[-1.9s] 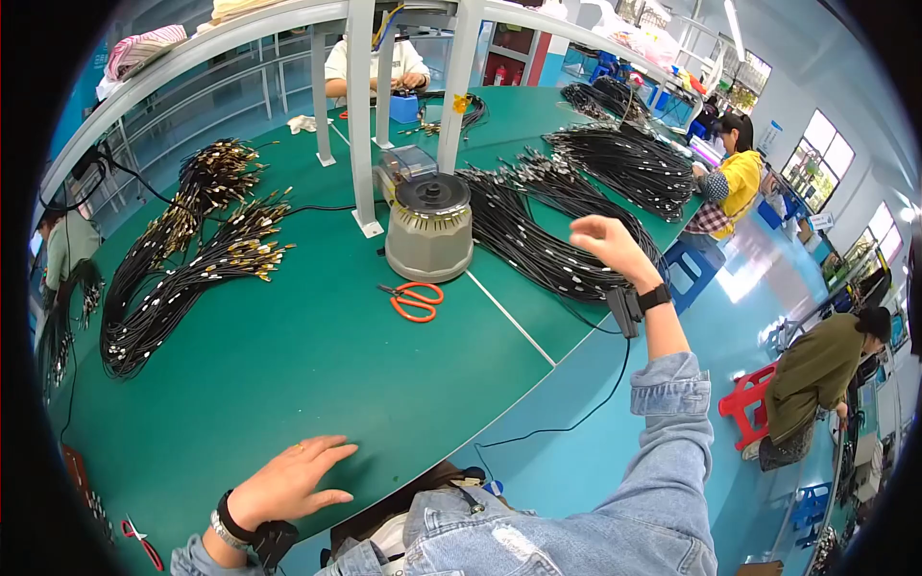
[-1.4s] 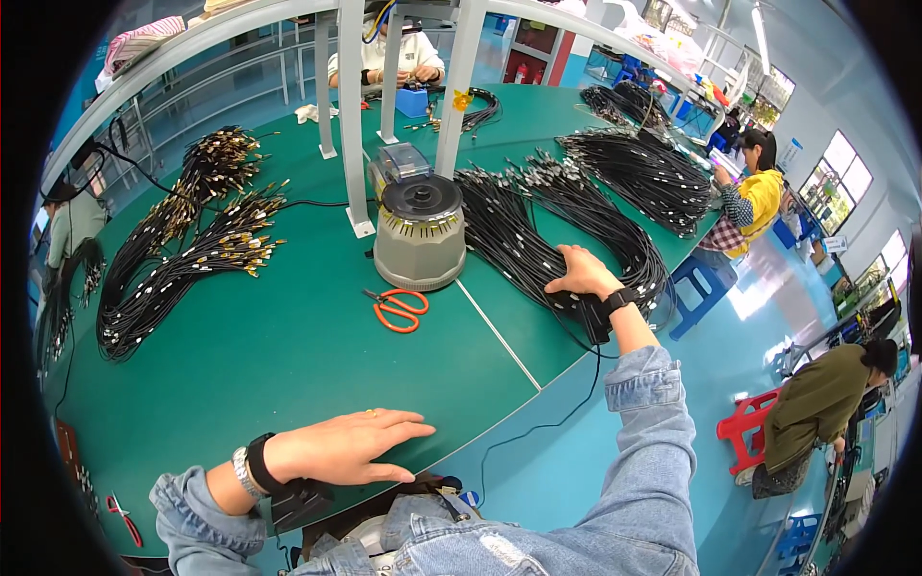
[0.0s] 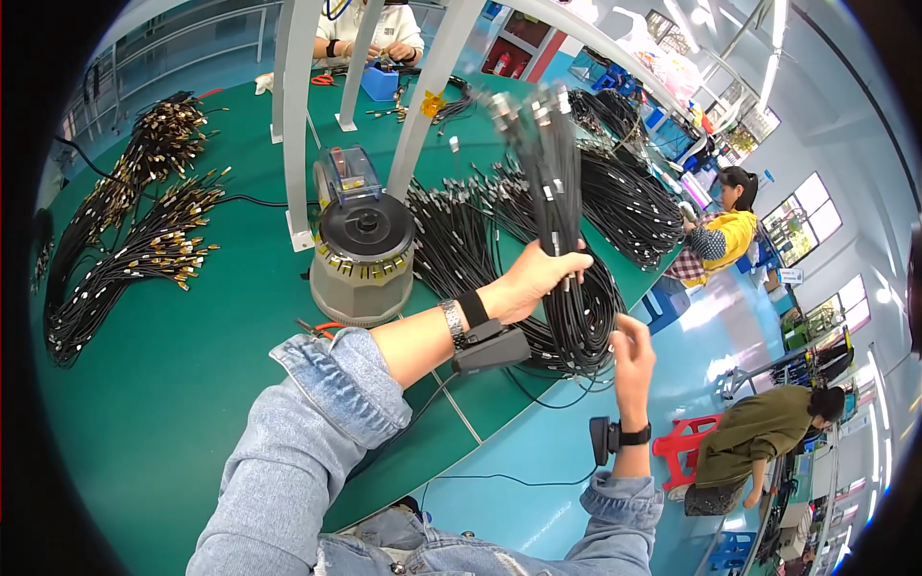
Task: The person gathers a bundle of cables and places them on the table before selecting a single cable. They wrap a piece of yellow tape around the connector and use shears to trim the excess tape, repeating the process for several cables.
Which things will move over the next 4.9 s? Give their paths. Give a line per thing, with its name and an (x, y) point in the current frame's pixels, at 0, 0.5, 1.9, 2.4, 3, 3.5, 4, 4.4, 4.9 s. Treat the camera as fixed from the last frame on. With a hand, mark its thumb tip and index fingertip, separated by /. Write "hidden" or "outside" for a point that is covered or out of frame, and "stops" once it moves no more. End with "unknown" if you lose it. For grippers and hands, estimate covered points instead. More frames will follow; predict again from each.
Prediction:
bundle of black cables with silver connectors: (579, 328) (605, 331) (574, 360) (570, 357) (576, 369) (575, 367) (579, 450) (525, 511) (522, 542)
left hand: (589, 259)/(584, 256) (612, 242)/(608, 241) (551, 274)/(546, 268) (542, 294)/(539, 289) (541, 307)/(540, 303) (531, 304)/(529, 299) (500, 294)/(500, 304) (454, 351)/(451, 363) (471, 350)/(484, 359)
right hand: (616, 333)/(620, 321) (645, 355)/(607, 331) (648, 278)/(628, 261) (616, 272)/(615, 281) (625, 290)/(622, 293) (629, 276)/(617, 274) (696, 378)/(698, 338) (621, 463)/(634, 426) (613, 535)/(642, 468)

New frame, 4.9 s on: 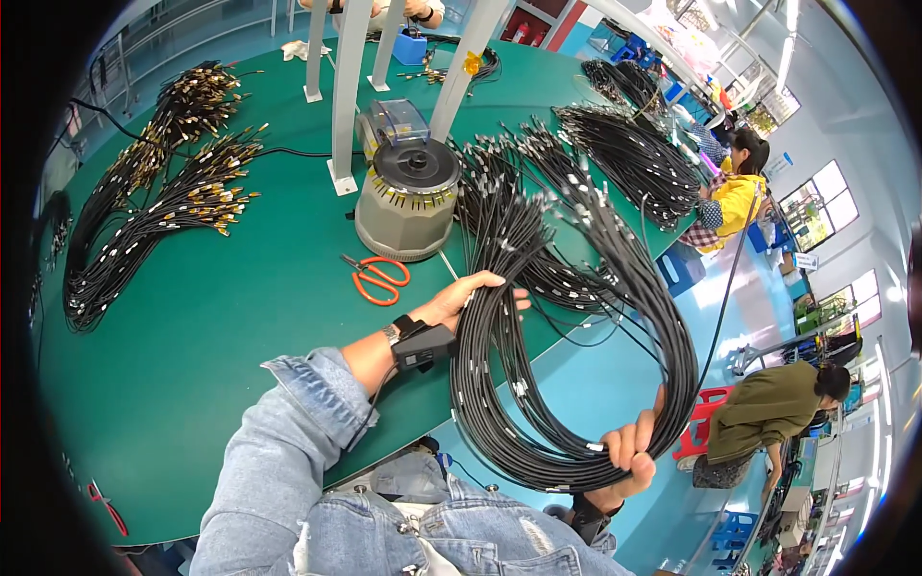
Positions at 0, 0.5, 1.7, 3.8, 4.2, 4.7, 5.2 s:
bundle of black cables with silver connectors: (555, 467) (542, 535) (181, 527) (146, 424) (134, 402) (125, 406) (105, 403)
left hand: (507, 282)/(518, 292) (595, 264)/(601, 268) (91, 419)/(85, 387) (112, 324)/(98, 289) (196, 447)/(168, 379) (177, 429)/(159, 389) (158, 437)/(136, 398)
right hand: (641, 456)/(664, 393) (629, 515)/(678, 432) (199, 456)/(128, 363) (222, 355)/(243, 348) (239, 354)/(206, 301) (247, 380)/(231, 337) (234, 377)/(199, 333)

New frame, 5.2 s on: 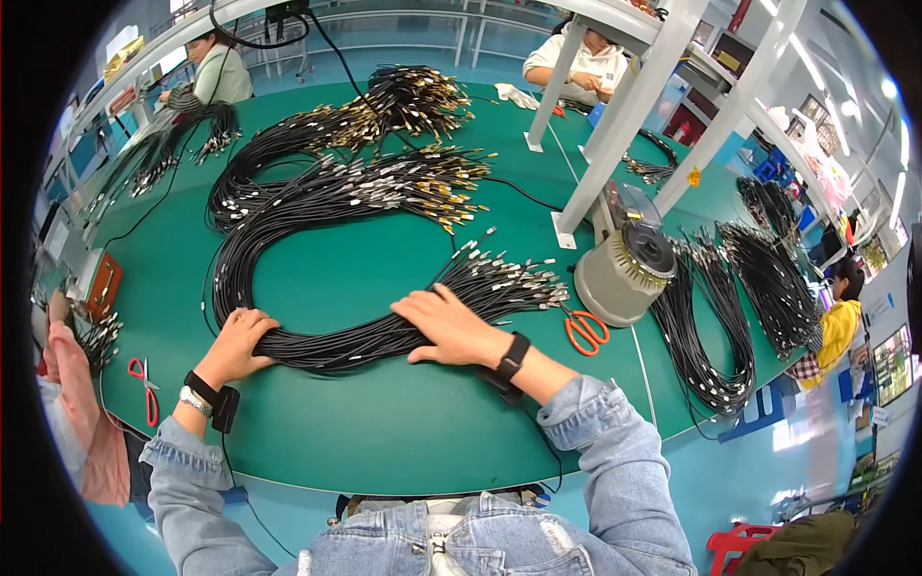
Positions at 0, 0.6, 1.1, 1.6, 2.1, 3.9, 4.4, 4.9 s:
bundle of black cables with silver connectors: (238, 310) (237, 348) (271, 368) (271, 373) (270, 351) (239, 331) stops
left hand: (276, 371)/(274, 326) (310, 414)/(304, 369) (266, 258)/(234, 227) (296, 261)/(294, 236) (277, 243)/(272, 225) (351, 376)/(333, 335) (351, 372)/(334, 332) (371, 376)/(368, 335)
right hand: (411, 360)/(397, 306) (424, 397)/(419, 345) (428, 393)/(420, 338) (436, 391)/(424, 340) (413, 366)/(398, 319) unknown

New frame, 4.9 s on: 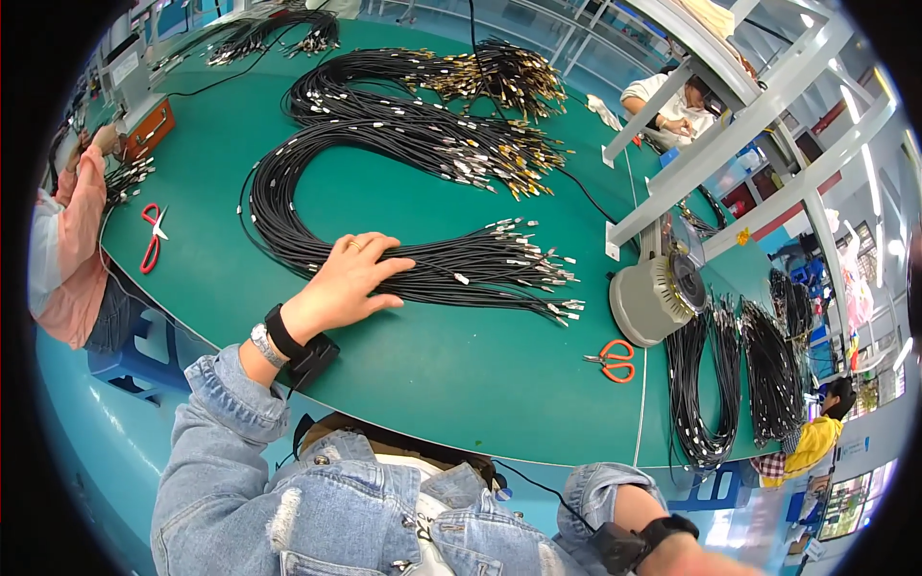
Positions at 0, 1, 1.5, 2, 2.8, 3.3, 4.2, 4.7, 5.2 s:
single black cable: hidden hidden hidden hidden (401, 299) (391, 298) (349, 293) stops
piece of yellow tape: hidden hidden hidden hidden hidden (686, 321) (498, 328) stops
left hand: (392, 301)/(406, 259) (475, 290)/(468, 287) (479, 303)/(473, 296) (487, 304)/(484, 299) (473, 307)/(470, 307) (475, 307)/(474, 306) (483, 327)/(489, 317) (483, 329)/(484, 321) (483, 330)/(482, 322)

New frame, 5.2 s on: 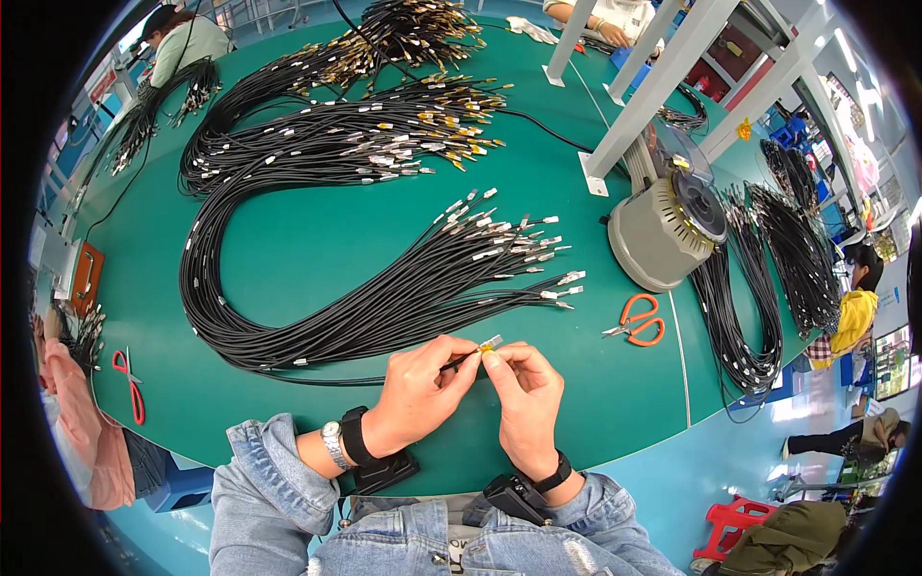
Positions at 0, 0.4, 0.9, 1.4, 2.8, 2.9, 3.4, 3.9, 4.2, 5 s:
single black cable: (310, 382) (310, 381) (305, 381) (312, 383) (284, 392) (283, 393) (283, 392) (285, 395) stops
piece of yellow tape: (486, 350) (486, 350) (480, 356) (478, 369) (471, 432) (472, 434) (467, 441) (463, 444) (466, 438) (473, 381)
orange-handled shears: (637, 323) (637, 323) (637, 323) (637, 323) (517, 434) (513, 434) (510, 445) (512, 447) (515, 445) (617, 333)
left hand: (474, 358)/(470, 350) (475, 359)/(472, 353) (471, 350)/(466, 357) (468, 352)/(460, 358) (450, 426)/(450, 418) (451, 428)/(447, 420) (450, 431)/(445, 425) (449, 432)/(443, 426) (448, 425)/(442, 422) (443, 379)/(472, 367)

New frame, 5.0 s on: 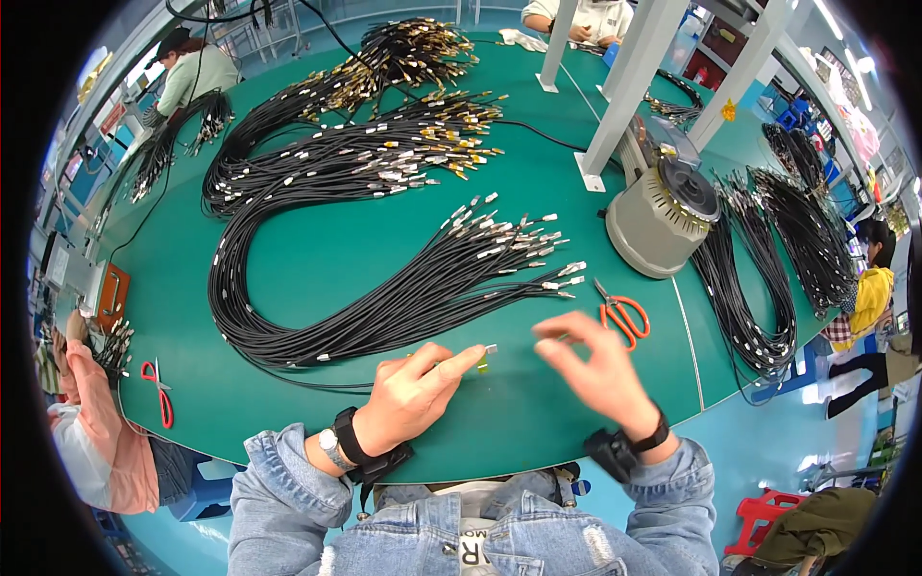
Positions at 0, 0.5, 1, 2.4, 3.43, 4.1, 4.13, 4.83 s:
single black cable: (310, 386) (310, 380) (313, 381) (316, 381) (306, 382) (334, 375) stops
piece of yellow tape: (483, 366) (481, 342) (483, 353) (488, 365) (476, 412) (494, 399) (495, 402) (490, 406)
left hand: (456, 366)/(480, 351) (457, 348)/(467, 332) (467, 354)/(462, 350) (472, 369)/(474, 380) (461, 402)/(449, 433) (490, 408)/(484, 403) (491, 405)/(484, 395) (517, 299)/(515, 286)
right hand: (549, 347)/(549, 323) (482, 361)/(480, 356) (483, 368)/(483, 365) (488, 372)/(491, 370) (469, 413)/(470, 397) (550, 367)/(554, 344) (571, 352)/(575, 332) (729, 228)/(720, 234)

